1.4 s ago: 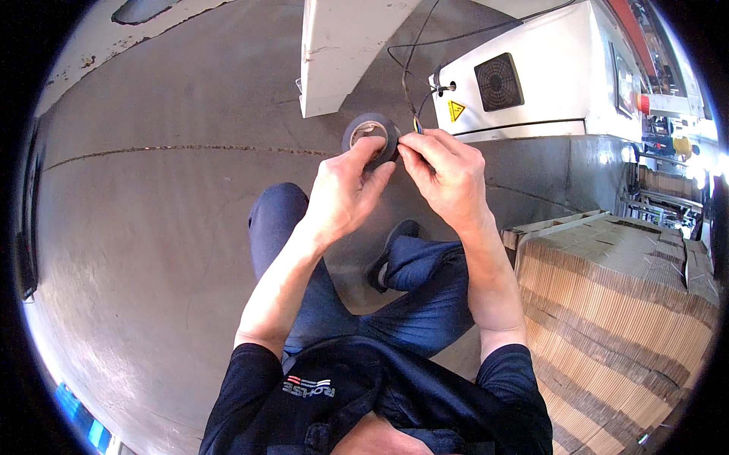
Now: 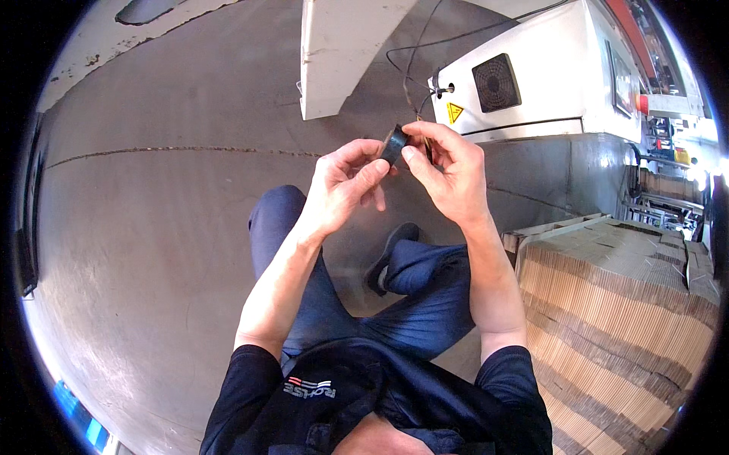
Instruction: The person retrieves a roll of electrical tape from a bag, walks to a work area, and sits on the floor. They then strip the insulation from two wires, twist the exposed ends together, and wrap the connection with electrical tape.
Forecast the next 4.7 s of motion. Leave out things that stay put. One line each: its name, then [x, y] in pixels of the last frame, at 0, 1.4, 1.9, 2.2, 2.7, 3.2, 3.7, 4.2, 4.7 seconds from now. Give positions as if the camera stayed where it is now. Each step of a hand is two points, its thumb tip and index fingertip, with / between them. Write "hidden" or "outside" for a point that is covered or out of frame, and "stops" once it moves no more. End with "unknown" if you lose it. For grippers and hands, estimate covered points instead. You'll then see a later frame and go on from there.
black electrical tape roll: [393, 146] [376, 149] [375, 147] [376, 149] [385, 149] [383, 151] [387, 152] [390, 176] [380, 175]
black cable with spliced colored wires: [419, 119] [410, 131] [410, 132] [412, 133] [411, 132] [417, 134] [419, 135] [420, 135] [406, 139]
left hand: [383, 164]/[390, 155] [385, 178]/[381, 161] [384, 177]/[378, 158] [386, 181]/[380, 161] [384, 169]/[384, 159] [390, 177]/[386, 160] [387, 177]/[387, 160] [369, 163]/[387, 163] [384, 186]/[384, 163]
right hand: [408, 151]/[411, 133] [401, 153]/[399, 141] [399, 159]/[401, 143] [398, 159]/[402, 145] [404, 156]/[402, 145] [409, 162]/[413, 153] [411, 161]/[416, 154] [408, 171]/[407, 149] [398, 174]/[396, 161]

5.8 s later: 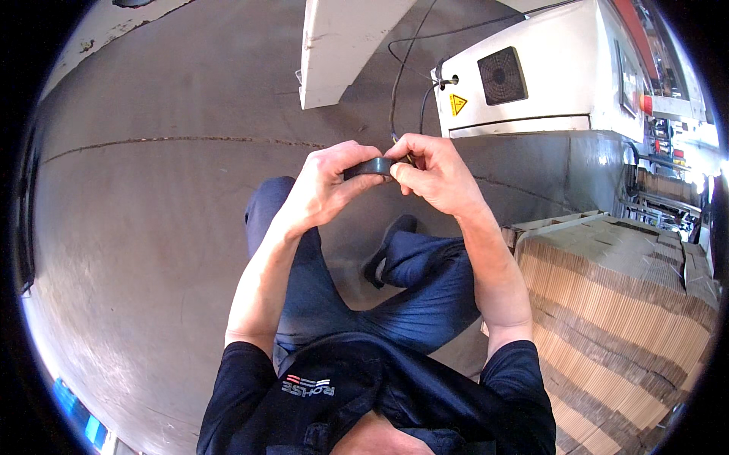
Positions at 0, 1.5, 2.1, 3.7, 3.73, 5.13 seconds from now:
black electrical tape roll: [369, 169] [390, 151] [377, 179] [367, 190] [367, 189] [380, 161]
black cable with spliced colored wires: [401, 146] [402, 120] [412, 138] [407, 149] [405, 149] [411, 120]
left hand: [380, 181]/[380, 160] [384, 171]/[374, 165] [381, 190]/[384, 164] [385, 206]/[383, 183] [385, 205]/[383, 184] [371, 180]/[367, 165]
right hand: [394, 169]/[387, 165] [402, 148]/[405, 142] [405, 176]/[416, 169] [400, 189]/[404, 183] [400, 189]/[403, 183] [402, 146]/[404, 148]

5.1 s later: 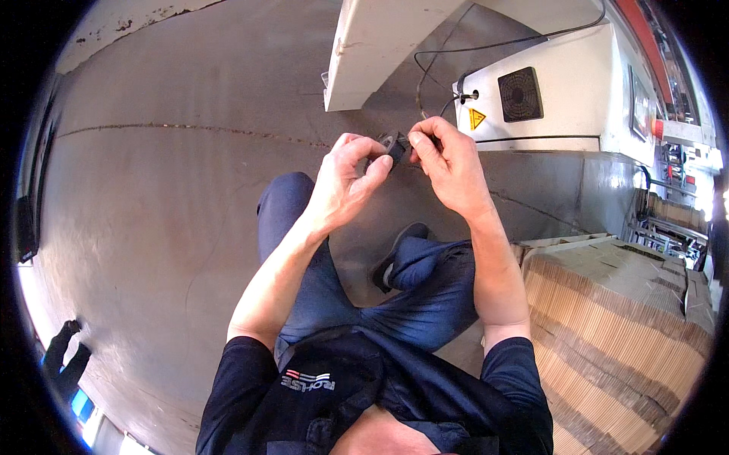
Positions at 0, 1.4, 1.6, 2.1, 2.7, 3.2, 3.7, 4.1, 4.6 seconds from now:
black electrical tape roll: [393, 148] [388, 147] [394, 149] [402, 147] [389, 138] [385, 135] [395, 136] [399, 142] [402, 138]
black cable with spliced colored wires: [424, 116] [421, 144] [421, 146] [422, 152] [409, 145] [402, 142] [409, 135] [418, 140] [416, 140]
left hand: [383, 164]/[381, 151] [399, 143]/[397, 127] [408, 146]/[402, 127] [415, 152]/[410, 129] [401, 139]/[393, 115] [394, 138]/[387, 113] [397, 128]/[388, 107] [408, 124]/[398, 109] [410, 127]/[397, 107]
right hand: [413, 136]/[415, 140] [428, 156]/[429, 119] [427, 162]/[427, 125] [421, 168]/[423, 127] [418, 149]/[418, 138] [409, 146]/[404, 151] [419, 138]/[415, 138] [424, 140]/[426, 139] [427, 140]/[424, 137]

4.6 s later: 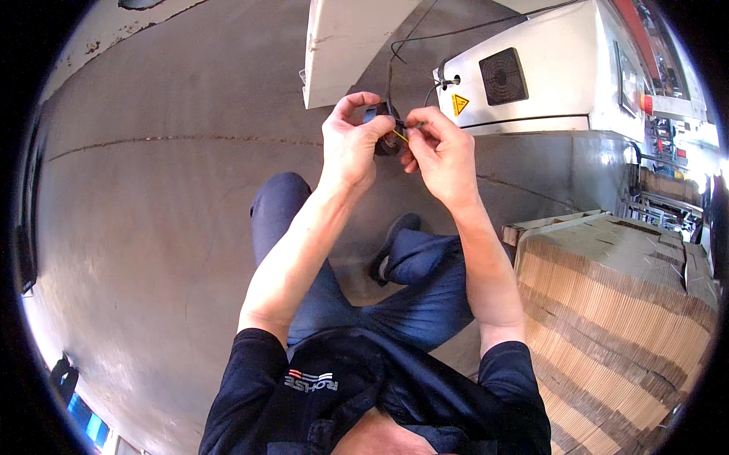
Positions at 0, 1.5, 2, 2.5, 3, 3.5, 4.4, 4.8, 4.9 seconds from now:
black electrical tape roll: [384, 130] [378, 149] [377, 161] [378, 181] [380, 186] [362, 181] [409, 163] [381, 88] [400, 117]
black cable with spliced colored wires: [399, 131] [401, 103] [420, 88] [445, 84] [454, 77] [448, 84] [463, 87] stops
left hand: [391, 118]/[376, 98] [383, 168]/[378, 109] [373, 190]/[373, 147] [365, 215]/[372, 192] [369, 219]/[382, 199] [357, 211]/[368, 195] [396, 151]/[414, 150] [395, 124]/[407, 75] [397, 128]/[419, 97]
right hand: [410, 130]/[407, 127] [399, 143]/[403, 109] [412, 129]/[420, 101] [431, 116]/[442, 92] [440, 104]/[451, 85] [440, 121]/[449, 100] [462, 121]/[467, 102] [460, 117]/[466, 96] [462, 115]/[467, 96]

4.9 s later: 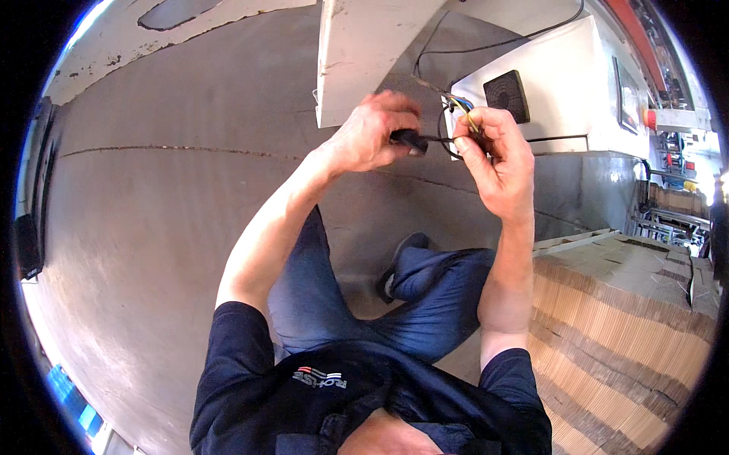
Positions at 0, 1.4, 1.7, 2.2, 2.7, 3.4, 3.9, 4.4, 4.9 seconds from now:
black electrical tape roll: [406, 140] [330, 180] [338, 185] [354, 173] [312, 190] [310, 190] [328, 190] [320, 184] [328, 182]
black cable with spliced colored wires: [462, 106] [391, 110] [361, 139] [349, 133] [358, 132] [400, 112] [354, 148] [340, 157] [341, 162]
left hand: [403, 151]/[424, 120] [336, 185]/[339, 174] [337, 197]/[349, 174] [346, 202]/[345, 171] [331, 198]/[320, 170] [315, 190]/[320, 179] [338, 198]/[338, 176] [333, 194]/[321, 172] [334, 187]/[321, 177]
right hand: [461, 139]/[466, 120] [381, 160]/[391, 120] [366, 192]/[363, 144] [354, 174]/[354, 146] [359, 171]/[366, 145] [377, 150]/[389, 114] [347, 195]/[357, 154] [342, 186]/[348, 159] [343, 174]/[347, 160]

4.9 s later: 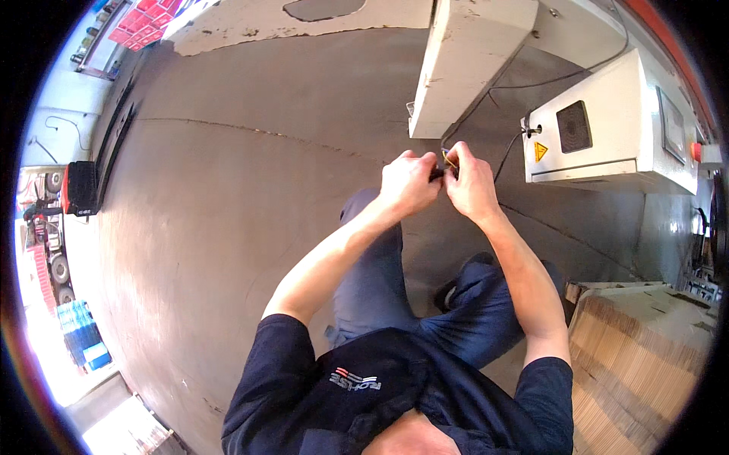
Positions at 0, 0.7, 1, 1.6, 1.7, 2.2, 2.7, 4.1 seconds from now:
black electrical tape roll: [434, 173] [444, 144] [422, 195] hidden hidden hidden [437, 205] [437, 205]
black cable with spliced colored wires: [448, 158] [471, 159] [482, 143] [512, 145] [512, 143] [499, 143] [497, 142] [500, 151]
strip of black tape: hidden hidden [471, 161] [499, 162] [498, 158] [487, 156] [482, 156] [493, 152]
left hand: [438, 178]/[428, 168] [454, 171]/[448, 156] [429, 211]/[427, 204] [472, 179]/[467, 165] [483, 167]/[478, 151] [480, 156]/[481, 149] [467, 150]/[469, 149] [496, 145]/[497, 142]
right hand: [447, 169]/[452, 158] [466, 167]/[474, 166] [471, 149]/[479, 148] [504, 155]/[509, 152] [504, 153]/[509, 149] [493, 162]/[497, 151] [493, 159]/[495, 149] [497, 162]/[495, 156]

